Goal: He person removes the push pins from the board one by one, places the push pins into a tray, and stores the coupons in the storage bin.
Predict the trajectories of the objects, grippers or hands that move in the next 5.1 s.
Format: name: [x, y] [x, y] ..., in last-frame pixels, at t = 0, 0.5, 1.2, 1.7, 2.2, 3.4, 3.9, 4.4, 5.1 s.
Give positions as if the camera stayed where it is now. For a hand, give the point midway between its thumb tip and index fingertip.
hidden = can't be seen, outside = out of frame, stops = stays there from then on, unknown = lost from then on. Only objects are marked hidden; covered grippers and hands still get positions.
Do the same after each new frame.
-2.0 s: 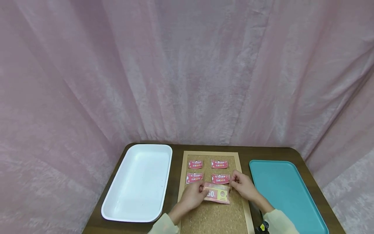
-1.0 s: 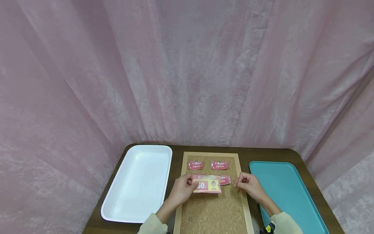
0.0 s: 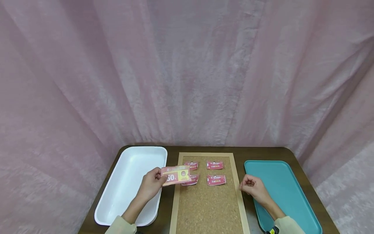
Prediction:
large pink and yellow 50 coupon: [176, 175] [159, 172] [145, 177] [146, 177] [145, 178] [147, 184] stops
small push pin: [241, 189] [247, 191] [263, 191] [270, 194] [272, 192] hidden hidden hidden hidden
left hand: [164, 176] [147, 174] [133, 177] [134, 178] [133, 179] [138, 170] [150, 165] [167, 163] [190, 167]
right hand: [240, 187] [245, 188] [259, 188] [266, 190] [269, 190] [262, 187] [254, 183] [247, 179] [236, 177]

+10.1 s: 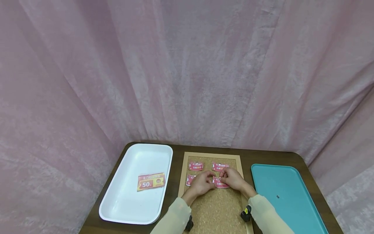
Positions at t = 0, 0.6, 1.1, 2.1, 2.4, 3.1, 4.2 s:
small pink coupon: [221, 183] [221, 183] [221, 183] [221, 183] [222, 183] [219, 178] [205, 169]
small push pin: [221, 179] [221, 179] [220, 179] [220, 178] [222, 176] [228, 176] [242, 177]
left hand: [214, 180] [214, 181] [214, 181] [214, 181] [214, 180] [211, 174] [197, 167]
right hand: [219, 178] [219, 178] [219, 178] [219, 178] [220, 175] [225, 175] [240, 177]

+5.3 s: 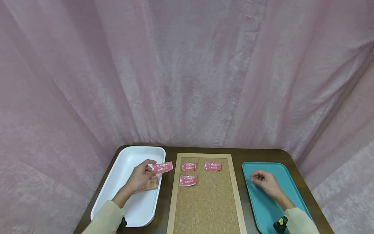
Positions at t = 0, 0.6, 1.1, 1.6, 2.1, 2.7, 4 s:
small pink coupon: [163, 168] [150, 167] [147, 175] [149, 179] [150, 181] [149, 181] hidden
small push pin: [251, 177] [260, 181] [263, 185] [265, 187] [266, 188] [266, 188] hidden
left hand: [155, 167] [143, 168] [140, 174] [142, 178] [142, 180] [145, 165] [175, 155]
right hand: [248, 177] [257, 180] [261, 184] [262, 187] [263, 187] [257, 180] [235, 169]

